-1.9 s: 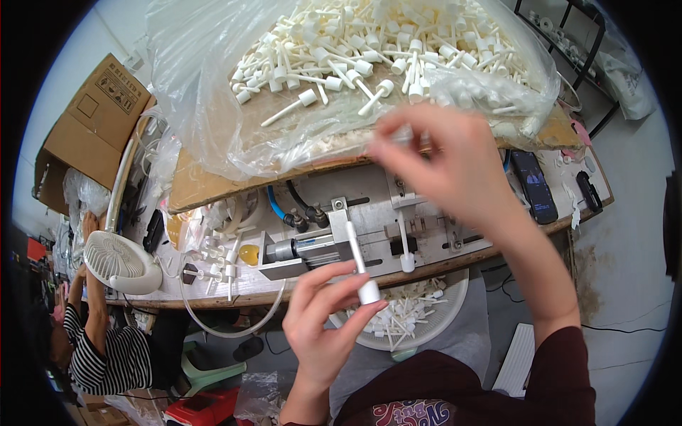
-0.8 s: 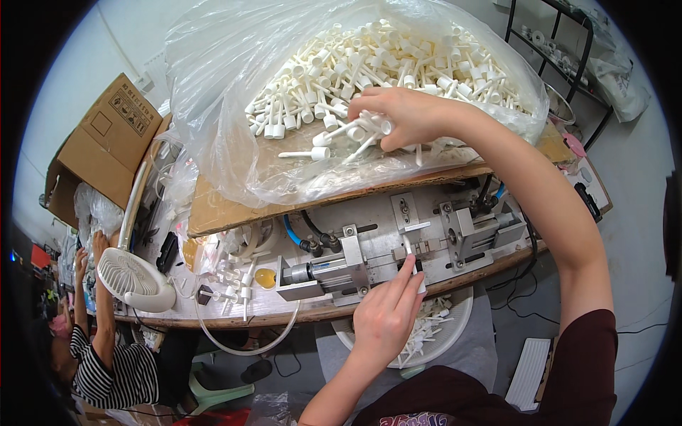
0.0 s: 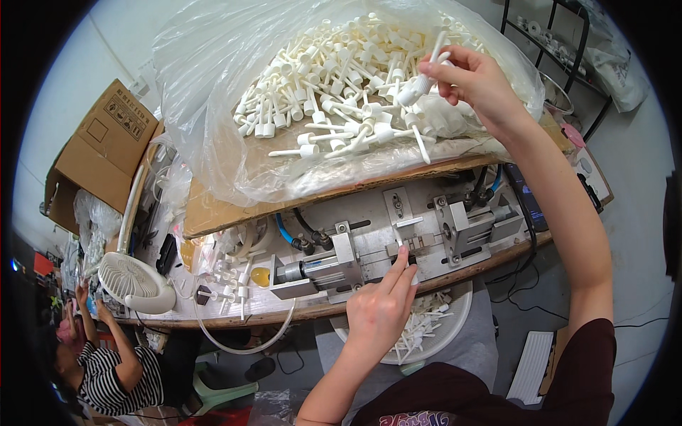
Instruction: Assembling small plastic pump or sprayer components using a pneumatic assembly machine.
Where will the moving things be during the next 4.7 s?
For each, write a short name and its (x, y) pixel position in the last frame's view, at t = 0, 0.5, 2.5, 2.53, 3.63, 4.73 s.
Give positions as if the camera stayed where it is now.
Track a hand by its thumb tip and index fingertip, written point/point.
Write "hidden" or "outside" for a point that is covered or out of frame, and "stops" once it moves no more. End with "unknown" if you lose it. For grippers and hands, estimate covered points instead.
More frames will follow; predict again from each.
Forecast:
bunch of white plastic applicators: (421, 81) (422, 285) (351, 315) (352, 314) (374, 320) (364, 293)
left hand: (411, 288)/(410, 271) (431, 307)/(408, 256) (366, 313)/(368, 288) (363, 313)/(367, 288) (334, 312)/(385, 286) (384, 320)/(354, 275)
right hand: (421, 68)/(422, 71) (419, 291)/(409, 278) (411, 289)/(405, 271) (411, 289)/(405, 270) (418, 288)/(413, 277) (423, 294)/(412, 275)

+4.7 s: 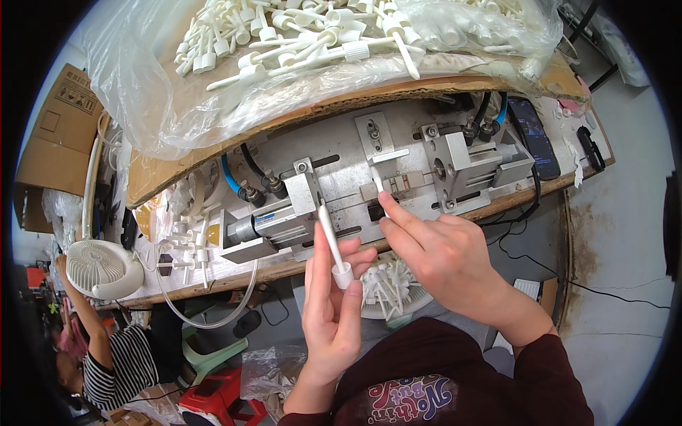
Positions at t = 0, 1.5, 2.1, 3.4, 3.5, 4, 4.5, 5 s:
bunch of white plastic applicators: (335, 250) (380, 185) hidden hidden hidden hidden hidden hidden
bunch of white plastic applicators: hidden outside (452, 206) (459, 227) (460, 228) (422, 234) (482, 226) (481, 226)
white plastic applicator with cap: hidden hidden (399, 275) (404, 284) (394, 279) (358, 286) (386, 288) (402, 247)
white plastic applicator with cap: hidden hidden hidden hidden hidden hidden (384, 217) (380, 191)
left hand: (362, 284)/(321, 228) (392, 242)/(391, 221) (407, 301)/(402, 248) (397, 312)/(390, 285) (391, 307)/(381, 277) (419, 276)/(387, 246) (393, 255)/(392, 229) (388, 242)/(391, 219)
right hand: (409, 249)/(395, 225) (305, 15)/(307, 6) (424, 231)/(425, 201) (441, 246)/(435, 211) (439, 245)/(434, 212) (411, 265)/(399, 244) (451, 238)/(451, 211) (468, 246)/(460, 219)

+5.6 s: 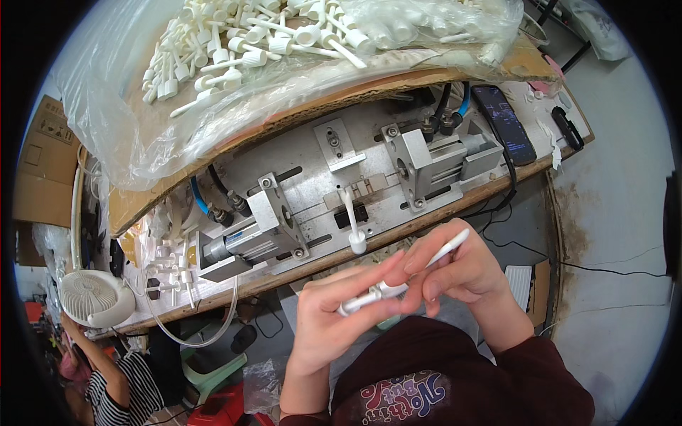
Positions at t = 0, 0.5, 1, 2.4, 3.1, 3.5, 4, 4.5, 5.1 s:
bunch of white plastic applicators: (421, 266) (356, 238) (346, 198) hidden hidden hidden hidden hidden hidden
white plastic applicator with cap: (359, 302) (352, 296) (371, 244) (362, 267) (386, 294) (385, 302) (357, 250) (349, 201) (348, 196)
bunch of white plastic applicators: hidden hidden hidden hidden hidden hidden (301, 35) (312, 41) (315, 42)
left hand: (397, 311)/(395, 256) (368, 288)/(360, 252) (359, 251)/(358, 225) (367, 264)/(397, 274) (367, 261)/(361, 297) (366, 267)/(355, 304) (351, 294)/(346, 257) (363, 251)/(361, 230) (361, 246)/(362, 225)
right hand: (428, 290)/(401, 268) (435, 243)/(419, 197) (439, 241)/(437, 211) (405, 273)/(403, 258) (400, 301)/(407, 291) (395, 308)/(398, 301) (354, 172)/(349, 135) (317, 53)/(320, 28) (326, 51)/(314, 29)

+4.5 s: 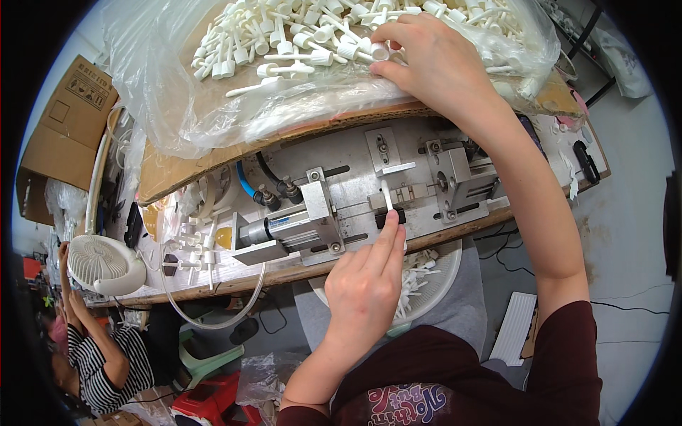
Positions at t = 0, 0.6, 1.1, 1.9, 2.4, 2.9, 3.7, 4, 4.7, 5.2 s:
bunch of white plastic applicators: (378, 51) (380, 53) (382, 52) (455, 211) (459, 209) (459, 216) (493, 214) (470, 216) (392, 206) (388, 195)
white plastic applicator with cap: hidden hidden hidden (378, 233) (388, 210) (387, 203) hidden hidden hidden hidden
white plastic applicator with cap: hidden hidden hidden hidden hidden hidden (392, 222) (387, 201) hidden hidden
white plastic applicator with cap: hidden hidden hidden hidden hidden hidden hidden hidden (294, 68) (278, 76)
left hand: (395, 252)/(397, 232) (394, 248)/(398, 227) (394, 249)/(395, 227) (392, 274)/(391, 233) (400, 249)/(402, 226) (399, 249)/(399, 225) (398, 259)/(396, 235) (396, 248)/(397, 226) (257, 83)/(246, 57) (283, 87)/(284, 69)
right hand: (378, 63)/(383, 39) (386, 62)/(377, 40) (390, 66)/(369, 38) (447, 244)/(446, 222) (453, 239)/(459, 217) (452, 246)/(459, 225) (460, 271)/(476, 228) (451, 267)/(462, 223) (417, 255)/(407, 236) (407, 249)/(410, 242)

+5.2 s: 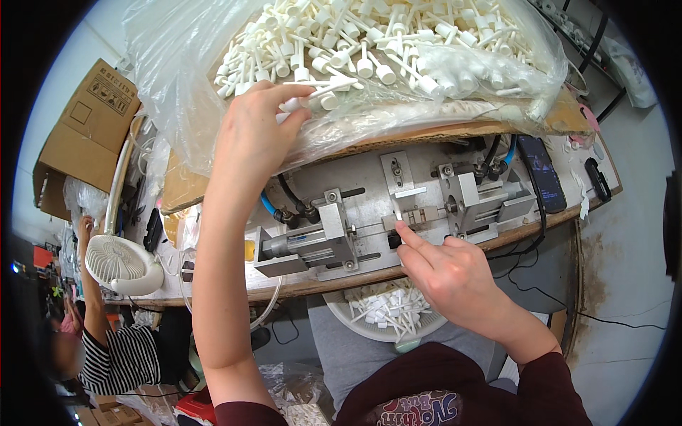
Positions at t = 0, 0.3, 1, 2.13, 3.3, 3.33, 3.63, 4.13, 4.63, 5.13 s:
bunch of white plastic applicators: (400, 217) (402, 246) hidden hidden hidden hidden hidden hidden hidden hidden
white plastic applicator with cap: (298, 100) (254, 98) (313, 273) (393, 238) (401, 218) (402, 219) (399, 217) hidden hidden hidden
bunch of white plastic applicators: hidden hidden hidden (332, 86) (413, 36) (416, 37) (446, 32) (478, 214) (481, 242) (495, 248)
white plastic applicator with cap: hidden hidden hidden hidden hidden hidden hidden (417, 262) (397, 250) (400, 222)
left hand: (303, 112)/(304, 93) (285, 100)/(289, 80) (338, 274)/(336, 237) (399, 280)/(400, 256) (408, 271)/(410, 250) (407, 272)/(410, 251) (406, 269)/(409, 250) (418, 328)/(401, 254) (409, 288)/(404, 259) (409, 267)/(411, 246)
right hand: (417, 269)/(420, 262) (407, 242)/(405, 209) (426, 275)/(420, 257) (322, 91)/(338, 62) (395, 37)/(398, 42) (399, 36)/(401, 43) (427, 25)/(430, 35) (468, 222)/(459, 215) (469, 251)/(462, 248) (470, 265)/(470, 249)

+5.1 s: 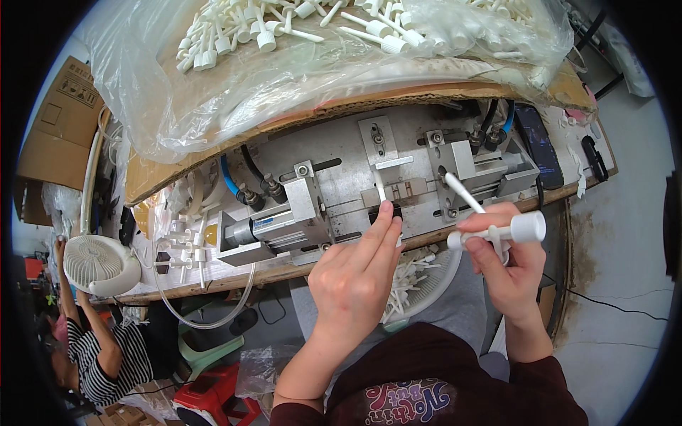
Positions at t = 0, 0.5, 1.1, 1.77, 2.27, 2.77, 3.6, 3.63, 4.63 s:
bunch of white plastic applicators: (493, 229) (446, 239) (497, 222) (461, 238) (482, 233) (477, 231) (490, 258) (489, 257) (374, 223)
white plastic applicator with cap: (383, 197) (386, 215) hidden hidden hidden hidden hidden hidden hidden
white plastic applicator with cap: hidden (434, 293) (383, 199) (390, 219) hidden hidden hidden hidden hidden
white plastic applicator with cap: hidden hidden hidden (446, 238) (382, 203) (382, 196) hidden hidden hidden
left hand: (395, 248)/(396, 224) (433, 322)/(426, 279) (390, 254)/(393, 233) (421, 295)/(434, 270) (395, 254)/(395, 233) (399, 250)/(397, 229) (389, 254)/(392, 233) (389, 254)/(392, 233) (380, 262)/(380, 239)
right hand: (465, 247)/(465, 229) (442, 248)/(431, 230) (490, 224)/(471, 207) (450, 233)/(428, 210) (474, 231)/(450, 215) (474, 242)/(459, 199) (500, 238)/(459, 249) (501, 239)/(460, 250) (439, 46)/(441, 37)

